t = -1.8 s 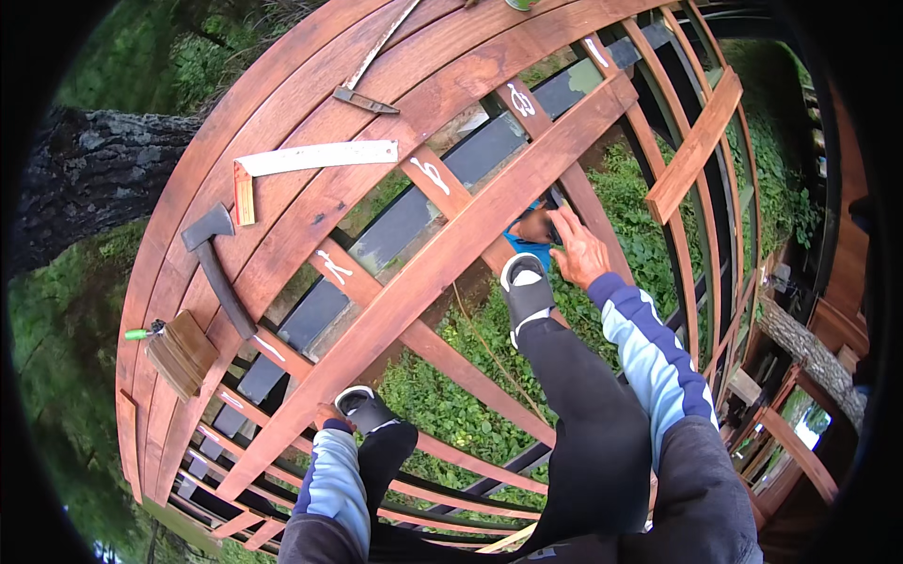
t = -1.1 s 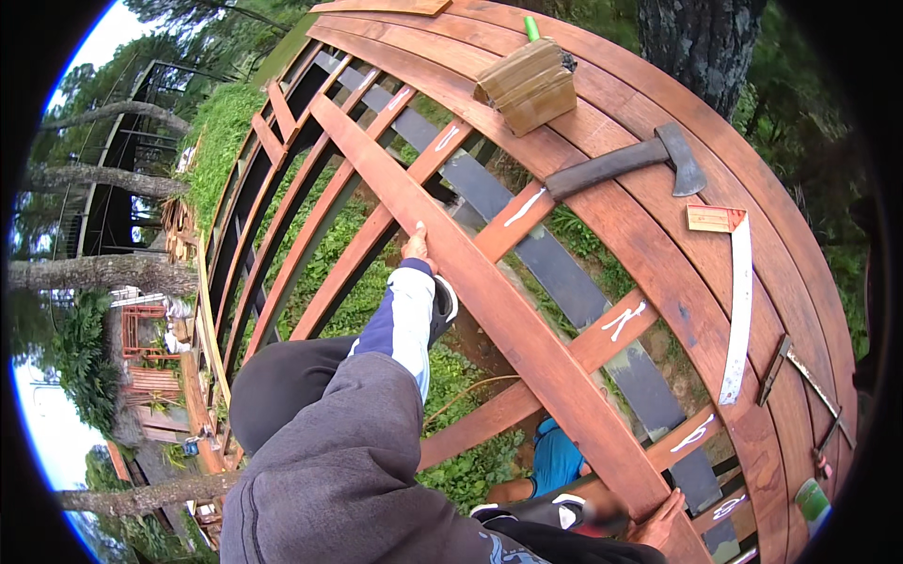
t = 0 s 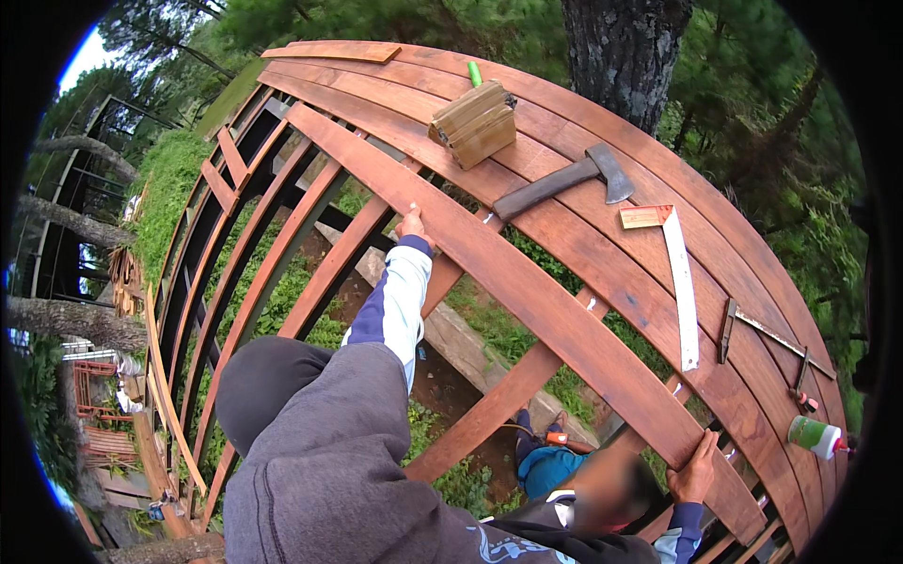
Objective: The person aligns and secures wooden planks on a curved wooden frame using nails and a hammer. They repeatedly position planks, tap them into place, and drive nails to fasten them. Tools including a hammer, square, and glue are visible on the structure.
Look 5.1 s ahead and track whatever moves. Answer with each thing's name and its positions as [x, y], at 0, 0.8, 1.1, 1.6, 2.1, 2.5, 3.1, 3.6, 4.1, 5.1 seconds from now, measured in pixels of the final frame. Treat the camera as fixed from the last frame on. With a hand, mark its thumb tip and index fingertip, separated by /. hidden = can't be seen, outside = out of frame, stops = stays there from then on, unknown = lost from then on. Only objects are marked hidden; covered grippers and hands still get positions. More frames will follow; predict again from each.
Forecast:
long reddish wooden deck plank: [508, 275] [606, 372] [614, 364] [650, 389] [655, 377] [656, 378] [657, 378] [656, 376] [670, 390] [726, 453]
left hand: [413, 202]/[415, 207] [398, 193]/[403, 202] [441, 202]/[443, 213] [477, 227]/[481, 240] [473, 227]/[481, 228] [475, 228]/[483, 232] [470, 222]/[482, 231] [469, 221]/[479, 229] [523, 233]/[506, 223] [693, 475]/[741, 455]
right hand: [677, 471]/[713, 428] [652, 449]/[691, 412] [644, 438]/[685, 400] [717, 499]/[704, 499] [732, 486]/[716, 487] stops

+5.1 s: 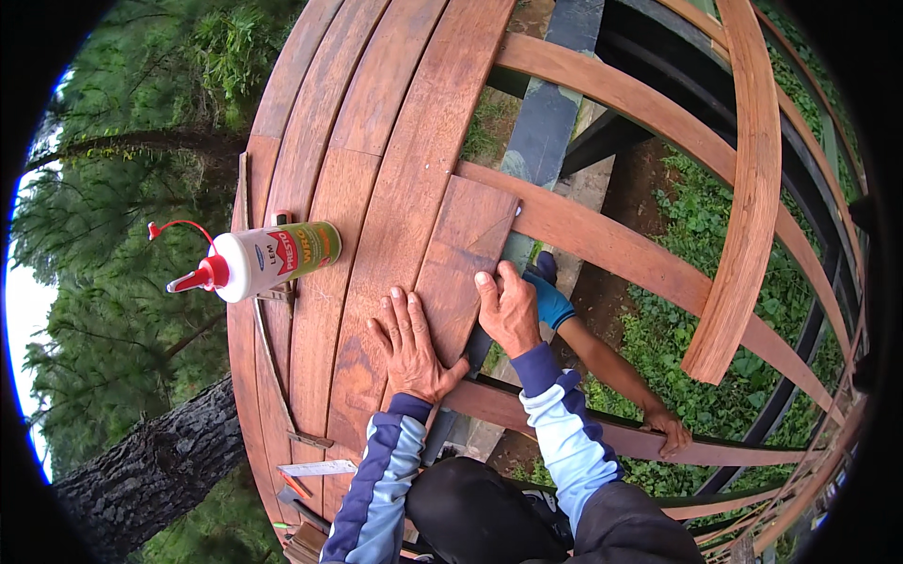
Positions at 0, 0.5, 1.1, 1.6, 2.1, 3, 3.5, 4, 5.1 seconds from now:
long reddish wooden deck plank: [402, 374] [405, 374] [417, 386] [402, 407] [404, 436] [405, 431] [399, 434] [395, 436] [398, 442]
small dark wooden spacer shim: hidden hidden hidden hidden hidden hidden hidden [443, 184] [443, 203]
right hand: [475, 273]/[492, 279] [477, 274]/[500, 287] [480, 273]/[505, 282] [513, 232]/[527, 218] [488, 216]/[488, 166] [508, 150]/[498, 146] [460, 113]/[454, 98] [460, 139]/[448, 124] [469, 143]/[461, 144]

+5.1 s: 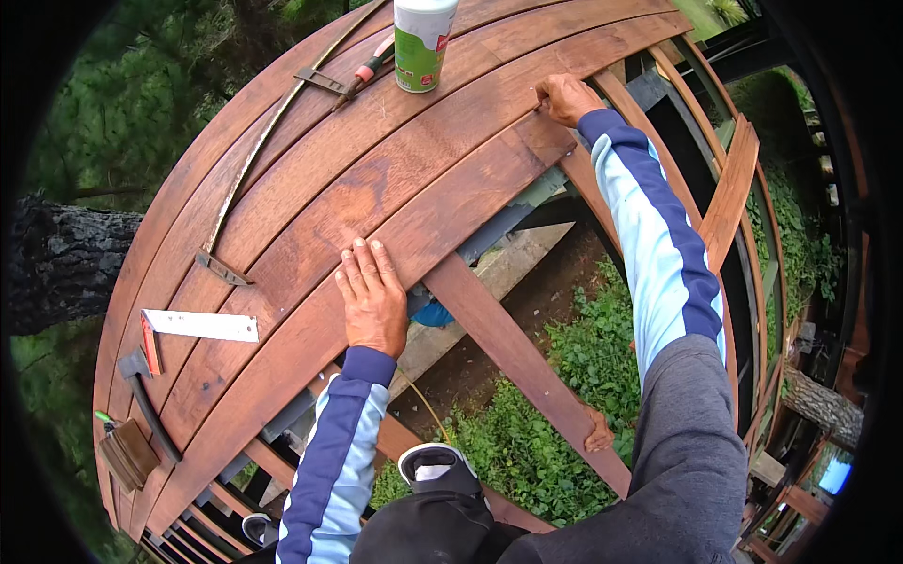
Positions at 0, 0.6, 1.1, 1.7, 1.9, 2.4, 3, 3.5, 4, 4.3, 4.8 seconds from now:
long reddish wooden deck plank: [325, 321] [326, 317] [322, 318] [349, 295] [361, 285] [402, 245] [427, 223] [434, 223] stops
left hand: [381, 282]/[373, 241] [383, 283]/[376, 240] [391, 297]/[375, 237] [387, 313]/[378, 232] [384, 313]/[375, 234] [374, 316]/[343, 236] [364, 316]/[340, 244] stops
right hand: [551, 99]/[543, 98] [548, 97]/[540, 93] [541, 93]/[537, 90] [571, 101]/[567, 97] [569, 133]/[567, 125] [555, 150]/[562, 135] [520, 181]/[552, 128] stops

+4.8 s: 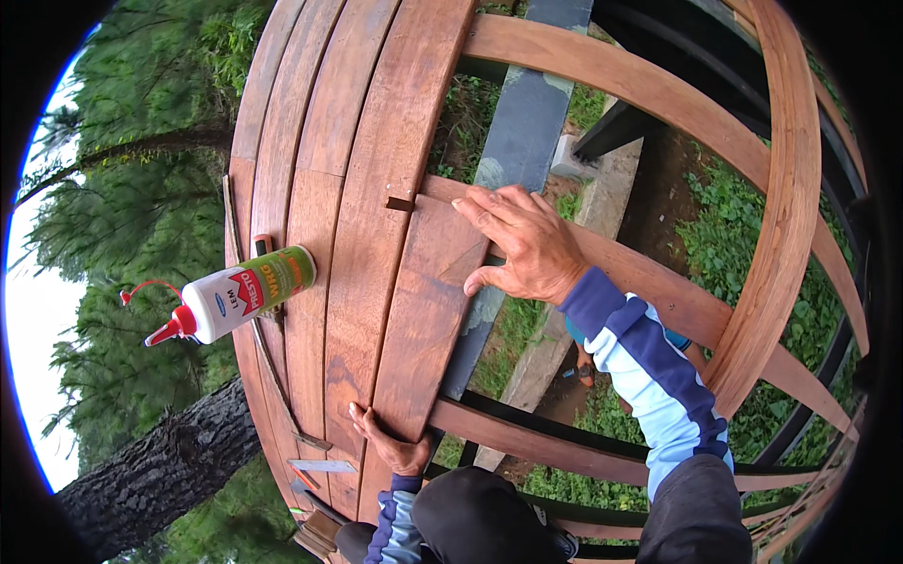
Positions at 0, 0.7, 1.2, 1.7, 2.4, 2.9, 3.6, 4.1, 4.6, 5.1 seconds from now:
long reddish wooden deck plank: [409, 378] [410, 379] [406, 382] [409, 382] [406, 388] [407, 385] [420, 364] [418, 367] [430, 382] [426, 386]
right hand: [471, 290]/[462, 202] [470, 287]/[461, 200] [484, 238]/[467, 201] [489, 230]/[466, 198] [490, 226]/[463, 195] [487, 228]/[463, 194] [490, 250]/[464, 207] [491, 246]/[470, 208] [479, 108]/[497, 133] [441, 123]/[459, 142]

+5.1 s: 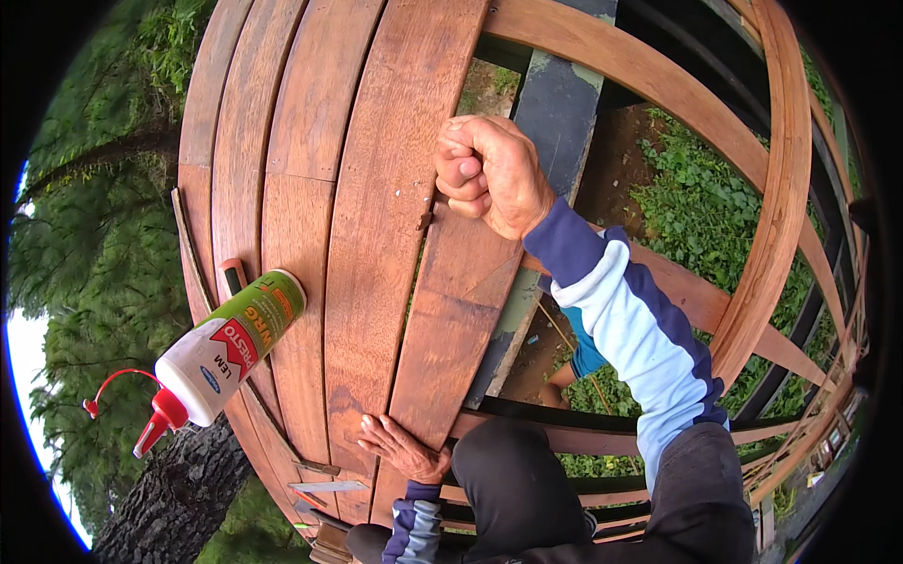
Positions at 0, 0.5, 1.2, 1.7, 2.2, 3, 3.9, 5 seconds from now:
long reddish wooden deck plank: [427, 392] [425, 393] [428, 393] [429, 395] [426, 394] [429, 394] [429, 391] [393, 469]
left hand: [440, 438]/[377, 416] [443, 436]/[376, 417] [444, 436]/[379, 418] [445, 436]/[379, 418] [441, 442]/[378, 419] [439, 441]/[379, 419] [438, 444]/[377, 419] [448, 421]/[393, 391]
right hand: [462, 114]/[487, 140] [450, 120]/[481, 148] [542, 95]/[537, 133] [465, 103]/[498, 128] [466, 125]/[498, 153] [535, 138]/[508, 176] [499, 167]/[486, 198] [389, 349]/[388, 339]

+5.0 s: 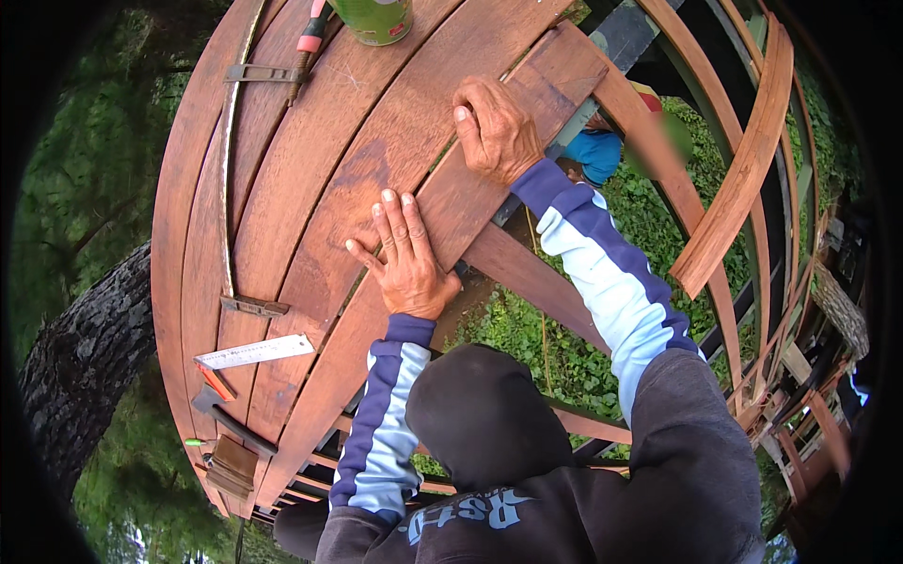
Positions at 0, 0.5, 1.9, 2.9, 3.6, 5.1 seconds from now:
long reddish wooden deck plank: [374, 303] [356, 335] [392, 288] [370, 313] [385, 300] [387, 300]
left hand: [437, 267]/[402, 198] [410, 318]/[340, 267] [395, 326]/[333, 280] [403, 322]/[339, 277] stops
right hand: [459, 113]/[456, 108] [434, 154]/[427, 143] [453, 172]/[425, 147] [462, 164]/[430, 141] [459, 164]/[434, 135] [426, 202]/[410, 165]

